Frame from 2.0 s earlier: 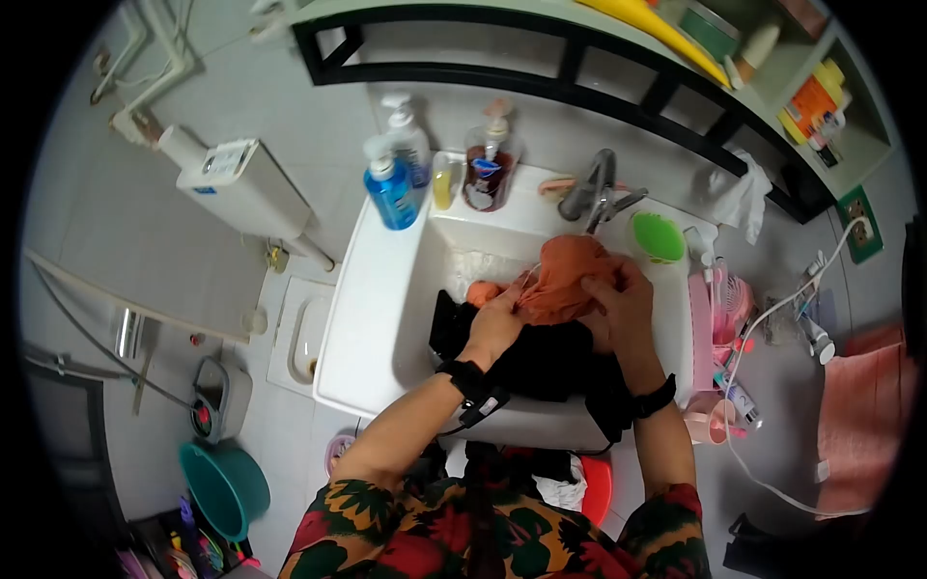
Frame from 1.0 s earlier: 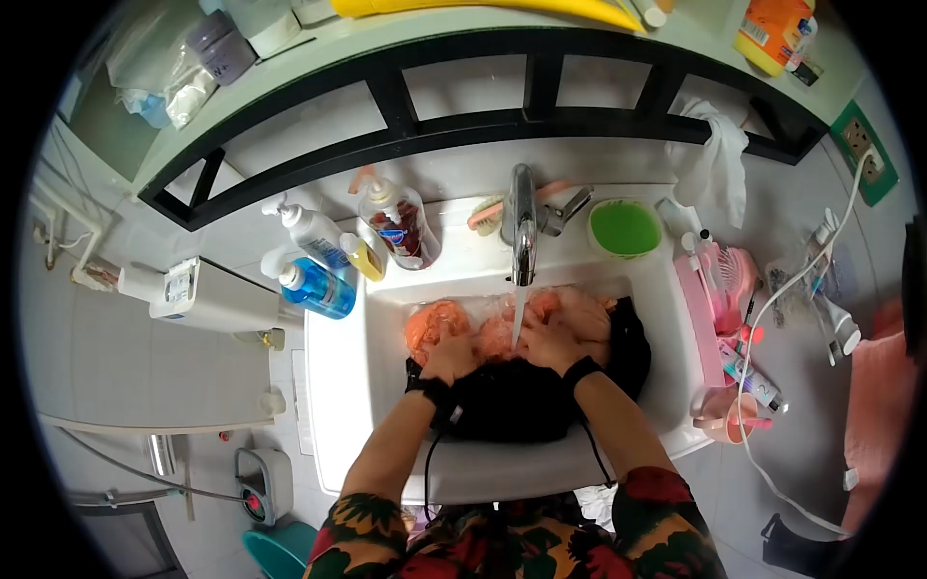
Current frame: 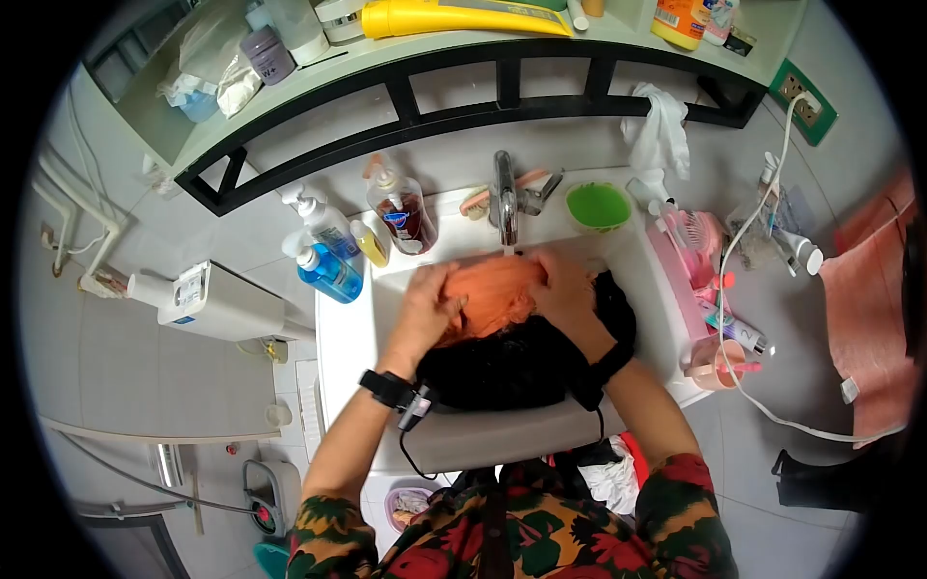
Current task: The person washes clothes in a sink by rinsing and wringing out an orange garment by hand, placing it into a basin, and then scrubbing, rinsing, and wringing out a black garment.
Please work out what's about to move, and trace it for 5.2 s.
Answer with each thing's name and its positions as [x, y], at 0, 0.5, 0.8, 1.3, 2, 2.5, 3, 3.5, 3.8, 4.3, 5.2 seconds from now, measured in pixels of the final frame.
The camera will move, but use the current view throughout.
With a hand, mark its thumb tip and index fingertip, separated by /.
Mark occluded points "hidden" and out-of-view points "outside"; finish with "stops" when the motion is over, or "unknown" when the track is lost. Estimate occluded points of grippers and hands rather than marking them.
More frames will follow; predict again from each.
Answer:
orange garment: [492, 292] [489, 309] [488, 303] [508, 292] [492, 304] [494, 298] [496, 303] [533, 279] [518, 316] [506, 339] [507, 349]
left hand: [460, 299]/[455, 269] [486, 331]/[486, 311] [480, 324]/[485, 305] [508, 312]/[502, 281] [487, 341]/[480, 311] [494, 327]/[499, 311] [458, 298]/[467, 299] [473, 295]/[479, 283] [483, 317]/[502, 292] [529, 369]/[496, 331] [483, 337]/[506, 333]
right hand: [535, 285]/[535, 265] [525, 330]/[512, 311] [526, 312]/[514, 303] [531, 292]/[534, 271] [529, 331]/[536, 307] [514, 326]/[512, 309] [523, 309]/[517, 276] [587, 245]/[575, 222] [530, 290]/[505, 279] [503, 309]/[498, 288] [542, 315]/[519, 299]

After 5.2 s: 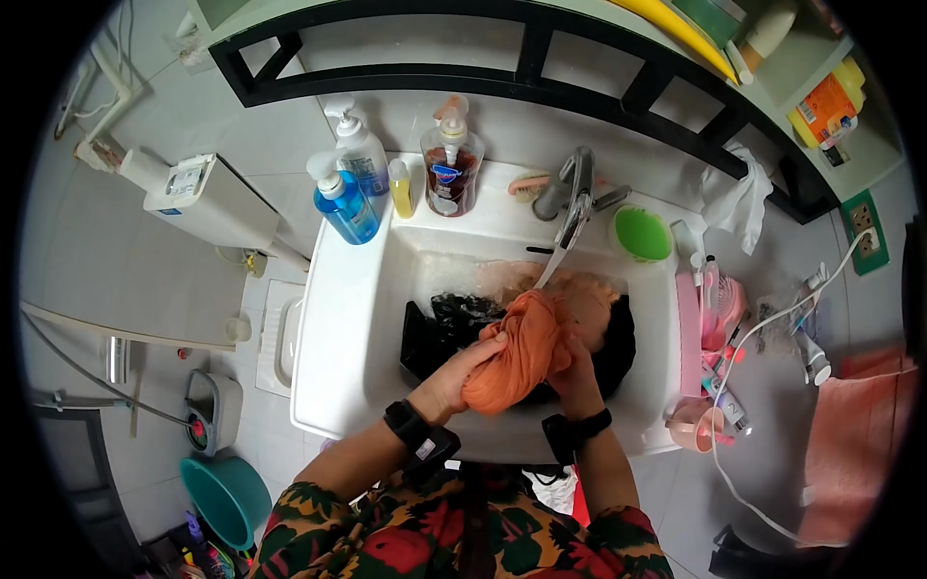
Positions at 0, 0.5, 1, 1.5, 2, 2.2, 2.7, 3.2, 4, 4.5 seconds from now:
orange garment: [520, 350] [525, 346] [538, 343] [572, 353] [544, 347] [527, 350] [537, 363] [517, 399] [512, 347] [572, 337]
left hand: [501, 332]/[521, 332] [513, 371]/[496, 324] [472, 311]/[509, 327] [546, 339]/[544, 332] [517, 427]/[531, 425] [503, 423]/[512, 420] [510, 398]/[523, 355] [535, 399]/[549, 360] [512, 330]/[514, 315] [543, 338]/[527, 293]
right hand: [568, 329]/[547, 302] [534, 356]/[524, 316] [530, 365]/[551, 333] [587, 339]/[582, 331] [546, 321]/[548, 313] [521, 331]/[529, 315] [545, 340]/[546, 305] [524, 361]/[523, 336] [543, 385]/[571, 330] [600, 363]/[624, 316]

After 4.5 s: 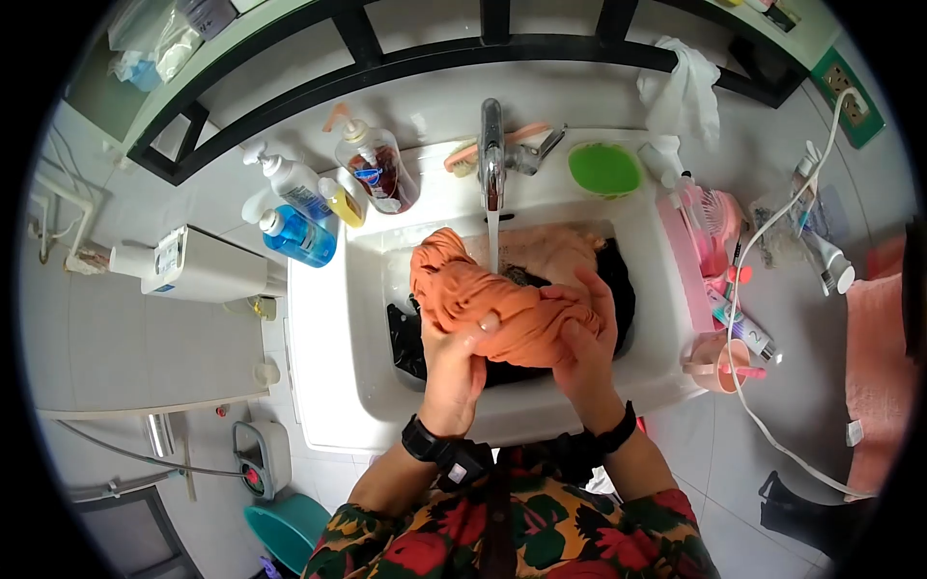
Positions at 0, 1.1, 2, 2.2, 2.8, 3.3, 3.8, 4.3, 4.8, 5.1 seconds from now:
orange garment: [500, 308] [546, 396] [348, 522] [360, 512] hidden hidden [385, 471] stops
small peach garment: [558, 252] [558, 252] [558, 252] [558, 252] [555, 258] [532, 277] [470, 274] [481, 276] [471, 287] [468, 284]
peach garment: [487, 256] [487, 256] [487, 256] [487, 256] [487, 256] [487, 256] [491, 263] [477, 262] [482, 271] [477, 276]
left hand: [481, 315]/[462, 270] [533, 424]/[531, 414] [324, 517]/[315, 507] [334, 519]/[340, 516] [374, 455]/[372, 443] [466, 368]/[461, 350] [441, 287]/[440, 275] [460, 311]/[473, 292] [458, 299]/[452, 283] [453, 275]/[450, 273]
right hand: [555, 327]/[578, 266] [500, 339]/[494, 339] [479, 381]/[479, 356] [489, 380]/[490, 357] [567, 276]/[574, 249] [533, 297]/[541, 283] [496, 302]/[483, 287] [504, 314]/[505, 291] [503, 332]/[493, 308] [485, 311]/[491, 288]

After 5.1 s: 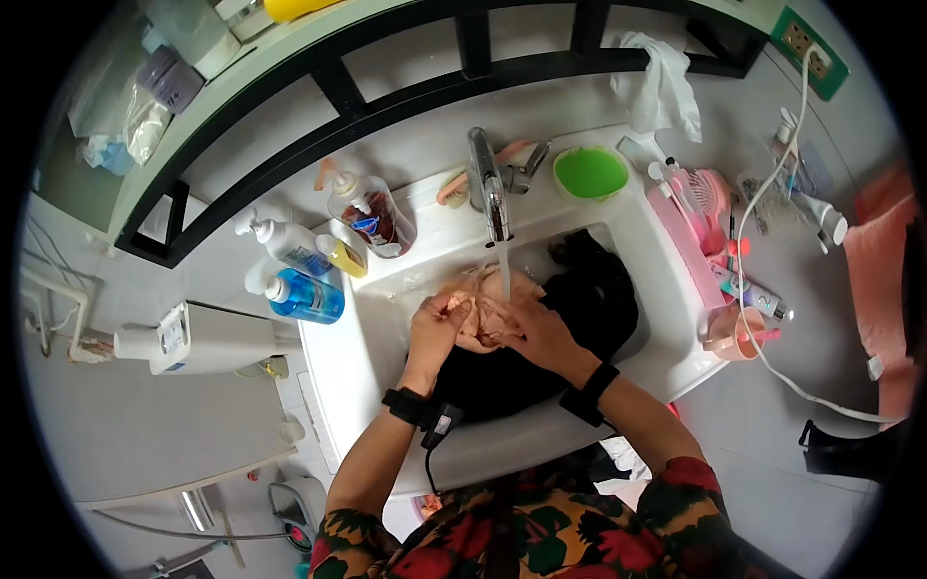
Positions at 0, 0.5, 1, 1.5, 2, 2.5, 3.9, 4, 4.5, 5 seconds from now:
small peach garment: [482, 311] [486, 297] [493, 296] [527, 302] [495, 295] [501, 308] [508, 324] [507, 330] [513, 327] [532, 318]
peach garment: [488, 301] [491, 325] [485, 310] [524, 293] [480, 295] [485, 310] [439, 315] stops
left hand: [468, 307]/[464, 305] [440, 263]/[436, 261] [460, 291]/[448, 284] [547, 317]/[536, 304] [491, 330]/[481, 294] [471, 311]/[468, 307] [475, 313]/[507, 302] [471, 308]/[506, 294] [549, 336]/[537, 319] [548, 328]/[556, 325]
right hand: [505, 335]/[507, 311] [525, 283]/[535, 280] [540, 283]/[553, 268] [534, 284]/[518, 294] [533, 306]/[525, 274] [536, 292]/[533, 285] [513, 287]/[514, 277] [505, 294]/[502, 279] [499, 311]/[483, 301] [527, 295]/[507, 274]

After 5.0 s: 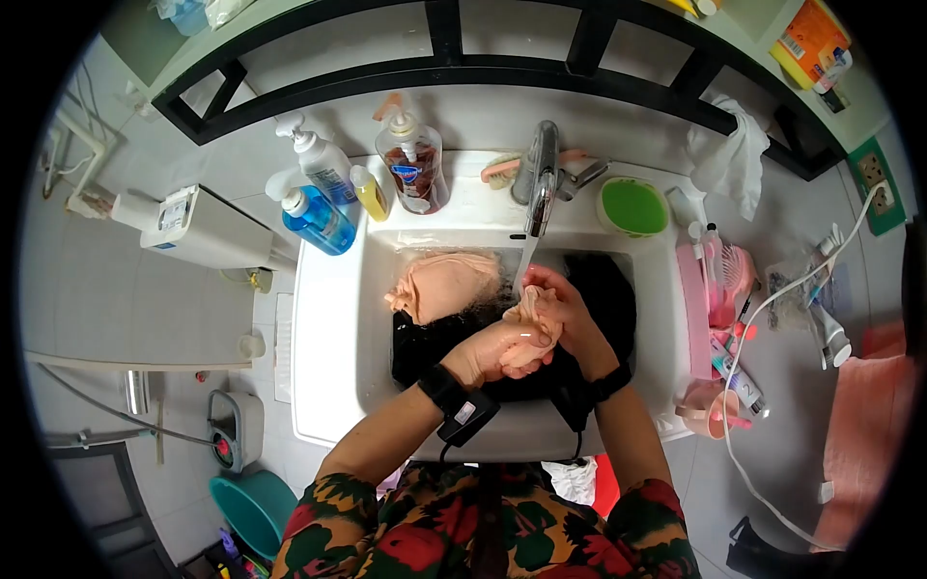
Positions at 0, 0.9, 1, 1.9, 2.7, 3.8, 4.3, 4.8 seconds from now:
small peach garment: [533, 321] [519, 301] [521, 300] [527, 334] [346, 392] [349, 468] [349, 468] hidden
peach garment: [445, 284] [445, 284] [445, 284] [445, 284] [423, 292] [498, 295] [497, 310] [490, 311]
left hand: [545, 337]/[553, 337] [550, 320]/[542, 304] [538, 315]/[538, 293] [552, 350]/[538, 340] [307, 439]/[299, 412] [332, 417]/[321, 397] [477, 320]/[459, 303] [450, 305]/[447, 288]
right hand: [537, 297]/[524, 270] [512, 271]/[507, 259] [522, 261]/[517, 247] [508, 300]/[497, 301] [448, 301]/[446, 269] [522, 291]/[543, 258] [527, 313]/[526, 298] [531, 311]/[526, 281]

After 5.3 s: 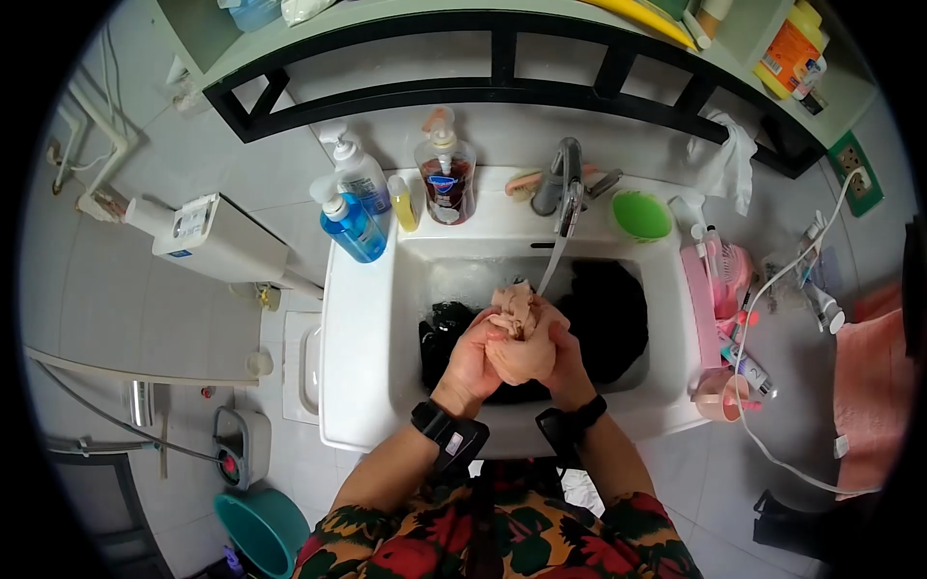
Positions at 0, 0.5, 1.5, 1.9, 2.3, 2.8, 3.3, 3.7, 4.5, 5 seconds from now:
peach garment: [519, 333] [494, 328] [518, 345] [537, 348] [541, 364] [538, 384] [510, 355] [317, 485] [364, 504] hidden
black garment: [572, 333] [572, 333] [572, 333] [572, 333] [572, 333] [572, 333] [572, 333] [500, 355] [521, 348] [527, 341]
left hand: [503, 328]/[512, 305] [458, 299]/[485, 294] [498, 313]/[499, 308] [549, 335]/[551, 334] [563, 407]/[571, 411] [562, 423]/[566, 418] [508, 360]/[484, 314] [286, 487]/[275, 458] [310, 494]/[303, 489] [472, 390]/[469, 354]
right hand: [558, 320]/[533, 300] [477, 357]/[492, 330] [524, 333]/[525, 312] [572, 307]/[548, 315] [546, 327]/[545, 349] [526, 361]/[535, 370] [546, 310]/[523, 327] [469, 373]/[469, 343] [561, 331]/[551, 301] [569, 336]/[566, 290]

